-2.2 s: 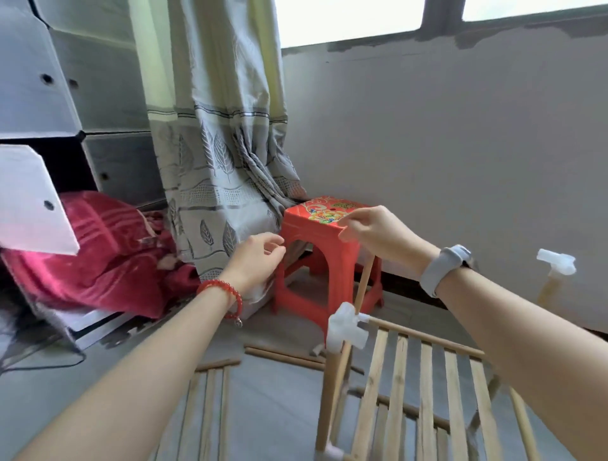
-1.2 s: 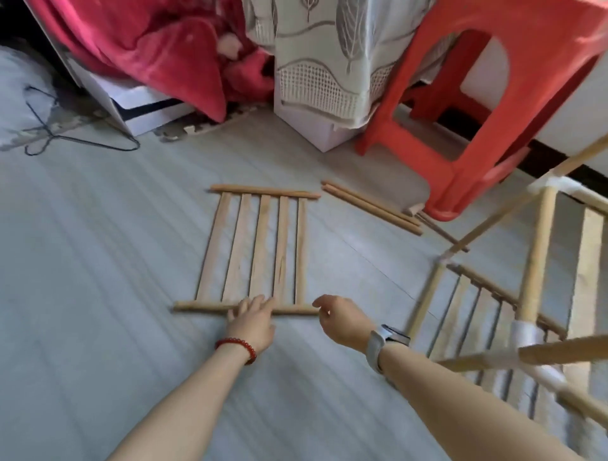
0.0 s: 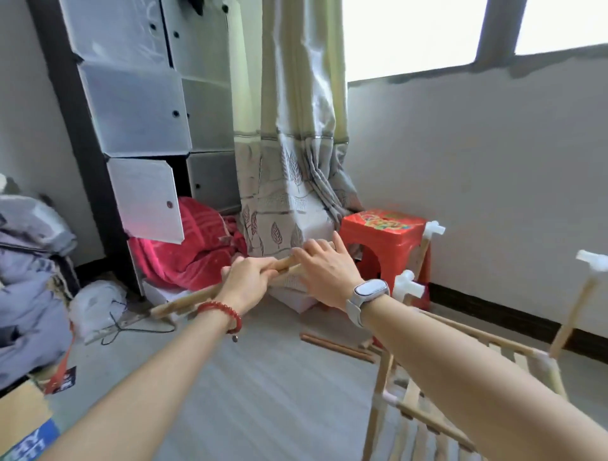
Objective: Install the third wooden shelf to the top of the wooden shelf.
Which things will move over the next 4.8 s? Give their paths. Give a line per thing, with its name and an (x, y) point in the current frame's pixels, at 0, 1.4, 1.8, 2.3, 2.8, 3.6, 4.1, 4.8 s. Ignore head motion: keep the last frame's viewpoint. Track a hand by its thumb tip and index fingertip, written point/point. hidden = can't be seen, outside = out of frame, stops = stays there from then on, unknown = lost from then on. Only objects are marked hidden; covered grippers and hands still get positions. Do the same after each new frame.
slatted wooden shelf panel: (233, 287) (522, 250) (521, 266) (522, 264) (530, 263) (519, 267) (521, 265) (513, 268)
left hand: (274, 267)/(282, 271) (525, 294)/(513, 272) (489, 300)/(494, 294) (487, 297)/(490, 289) (409, 259)/(423, 268) (391, 264)/(407, 265) (404, 265)/(414, 265) (471, 301)/(486, 291)
right hand: (297, 269)/(294, 247) outside outside/(605, 316) (512, 304)/(509, 288) (531, 317)/(530, 298) (522, 324)/(520, 307) (524, 326)/(521, 310) (572, 319)/(584, 289)

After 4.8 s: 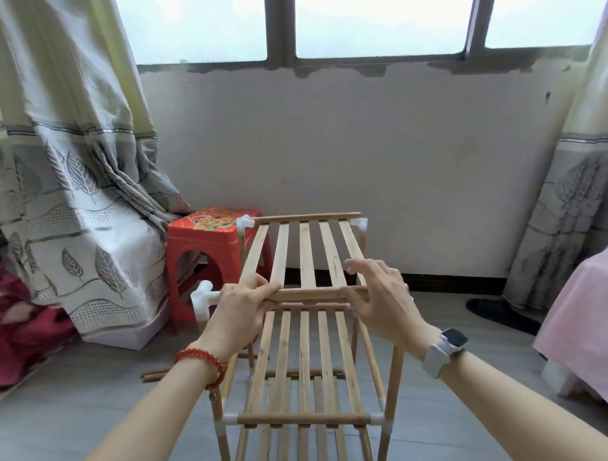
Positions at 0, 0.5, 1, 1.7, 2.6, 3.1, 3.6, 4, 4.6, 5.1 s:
slatted wooden shelf panel: (306, 254) (309, 250) (301, 250) (303, 255) (308, 262) (306, 288) (343, 298) (356, 317) (374, 310) (375, 289)
wooden rack with white connectors: (305, 357) (310, 360) (317, 353) (315, 353) (312, 357) (309, 354) (336, 364) (344, 366) (329, 363) (335, 379)
left hand: (274, 297)/(285, 283) (344, 292)/(344, 279) (333, 289)/(337, 283) (337, 311)/(340, 300) (343, 300)/(345, 296) (247, 302)/(257, 286) (403, 319)/(403, 309) (286, 293)/(290, 294) (242, 268)/(234, 241) (252, 283)/(251, 270)
right hand: (341, 290)/(345, 262) (377, 302)/(377, 288) (387, 300)/(380, 277) (404, 272)/(394, 284) (369, 287)/(367, 301) (337, 299)/(329, 289) (420, 266)/(404, 255) (363, 297)/(373, 305) (310, 343)/(314, 340) (317, 317)/(315, 312)

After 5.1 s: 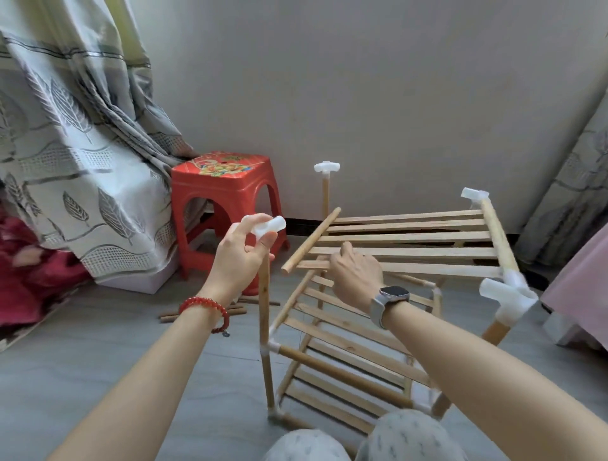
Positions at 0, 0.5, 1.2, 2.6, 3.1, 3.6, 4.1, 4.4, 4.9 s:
slatted wooden shelf panel: (404, 240) (409, 227) (410, 216) (418, 219) (453, 217) (421, 201) (397, 201) (398, 205) (387, 203)
wooden rack with white connectors: (356, 328) (373, 327) (372, 321) (403, 329) (441, 334) (416, 315) (404, 313) (396, 317) (383, 314)
left hand: (273, 229)/(270, 216) (275, 241)/(274, 228) (272, 258)/(286, 235) (358, 288)/(368, 245) (422, 262)/(408, 241) (443, 243)/(421, 239) (425, 233)/(417, 224) (327, 269)/(320, 249) (311, 250)/(308, 240)
right hand: (339, 267)/(336, 261) (338, 245)/(337, 240) (333, 227)/(334, 226) (406, 230)/(388, 253) (417, 266)/(420, 260) (487, 251)/(461, 242) (483, 244)/(471, 213) (344, 257)/(332, 238) (343, 247)/(333, 241)

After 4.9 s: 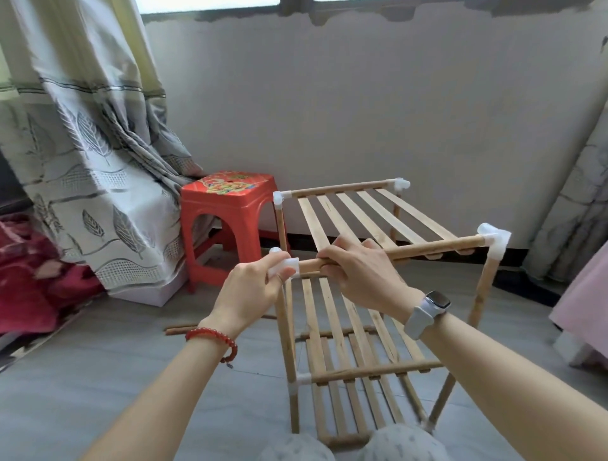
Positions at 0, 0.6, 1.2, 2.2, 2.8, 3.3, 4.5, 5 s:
slatted wooden shelf panel: (363, 219) (368, 220) (364, 218) (361, 216) (367, 218) (357, 216) (300, 209) (299, 214)
wooden rack with white connectors: (359, 323) (362, 326) (360, 318) (359, 314) (363, 310) (362, 310) (320, 297) (306, 304)
left hand: (292, 263)/(292, 253) (305, 265)/(304, 250) (271, 242)/(287, 253) (274, 223)/(279, 234) (307, 237)/(305, 254) (376, 238)/(373, 243) (333, 260)/(328, 230) (243, 237)/(250, 240)
right hand: (323, 259)/(315, 254) (323, 265)/(315, 248) (348, 264)/(345, 251) (464, 233)/(459, 244) (474, 230)/(467, 244) (451, 243)/(438, 248) (409, 207)/(408, 214) (377, 213)/(378, 225)

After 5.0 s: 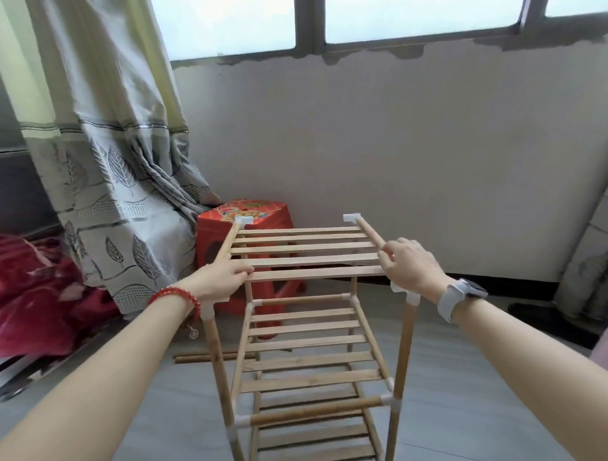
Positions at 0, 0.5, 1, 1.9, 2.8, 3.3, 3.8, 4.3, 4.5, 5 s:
slatted wooden shelf panel: (304, 248) (308, 246) (311, 254) (322, 244) (330, 232) (317, 238) (314, 245) (319, 245) (324, 243) (354, 236)
wooden rack with white connectors: (309, 342) (309, 342) (310, 348) (323, 331) (329, 335) (320, 336) (321, 340) (320, 340) (326, 336) (353, 338)
left hand: (247, 270)/(255, 272) (246, 261)/(242, 283) (261, 272)/(255, 279) (245, 269)/(227, 250) (253, 353)/(251, 383) (247, 354)/(247, 377) (224, 268)/(229, 262) (224, 276)/(238, 274) (247, 286)/(253, 273) (270, 284)/(280, 274)
right hand: (383, 249)/(385, 261) (371, 253)/(376, 270) (386, 265)/(383, 273) (356, 274)/(350, 268) (292, 406)/(303, 410) (334, 377)/(331, 375) (390, 272)/(386, 267) (399, 275)/(398, 272) (415, 268)/(416, 261) (324, 226)/(309, 220)

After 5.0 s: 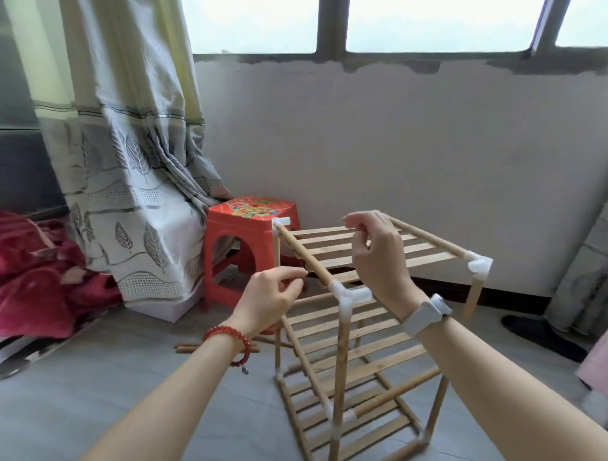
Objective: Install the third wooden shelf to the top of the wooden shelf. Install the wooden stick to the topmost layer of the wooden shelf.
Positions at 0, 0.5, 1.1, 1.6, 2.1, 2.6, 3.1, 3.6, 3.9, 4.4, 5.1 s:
slatted wooden shelf panel: (371, 247) (371, 247) (371, 247) (371, 247) (371, 247) (371, 247) (356, 237) (350, 241) (342, 238) stops
wooden rack with white connectors: (361, 342) (361, 342) (361, 342) (361, 342) (361, 342) (361, 342) (358, 323) (347, 331) (338, 323) stops
round wooden stick: (214, 345) (214, 345) (210, 345) (209, 365) (203, 364) (268, 242) (426, 309) (349, 338) (335, 341) (357, 319) (377, 285)
round wooden stick: (214, 350) (214, 350) (199, 347) (199, 364) (185, 359) (234, 245) (405, 309) (340, 337) (321, 341) (325, 354) (325, 354)
left hand: (299, 278)/(309, 269) (166, 374)/(166, 365) (204, 410)/(183, 394) (196, 424)/(182, 402) (173, 370)/(172, 366) (235, 250)/(232, 234) (334, 289)/(334, 266) (301, 275)/(294, 260) (288, 270)/(282, 255) (280, 274)/(283, 260) (277, 256)/(284, 260)
right hand: (360, 225)/(345, 219) (228, 342)/(223, 336) (238, 359)/(236, 341) (224, 380)/(228, 375) (205, 377)/(205, 379) (270, 263)/(267, 267) (432, 341)/(427, 328) (357, 344)/(354, 339) (345, 350)/(334, 336) (366, 328)/(365, 328) (371, 295)/(372, 286)

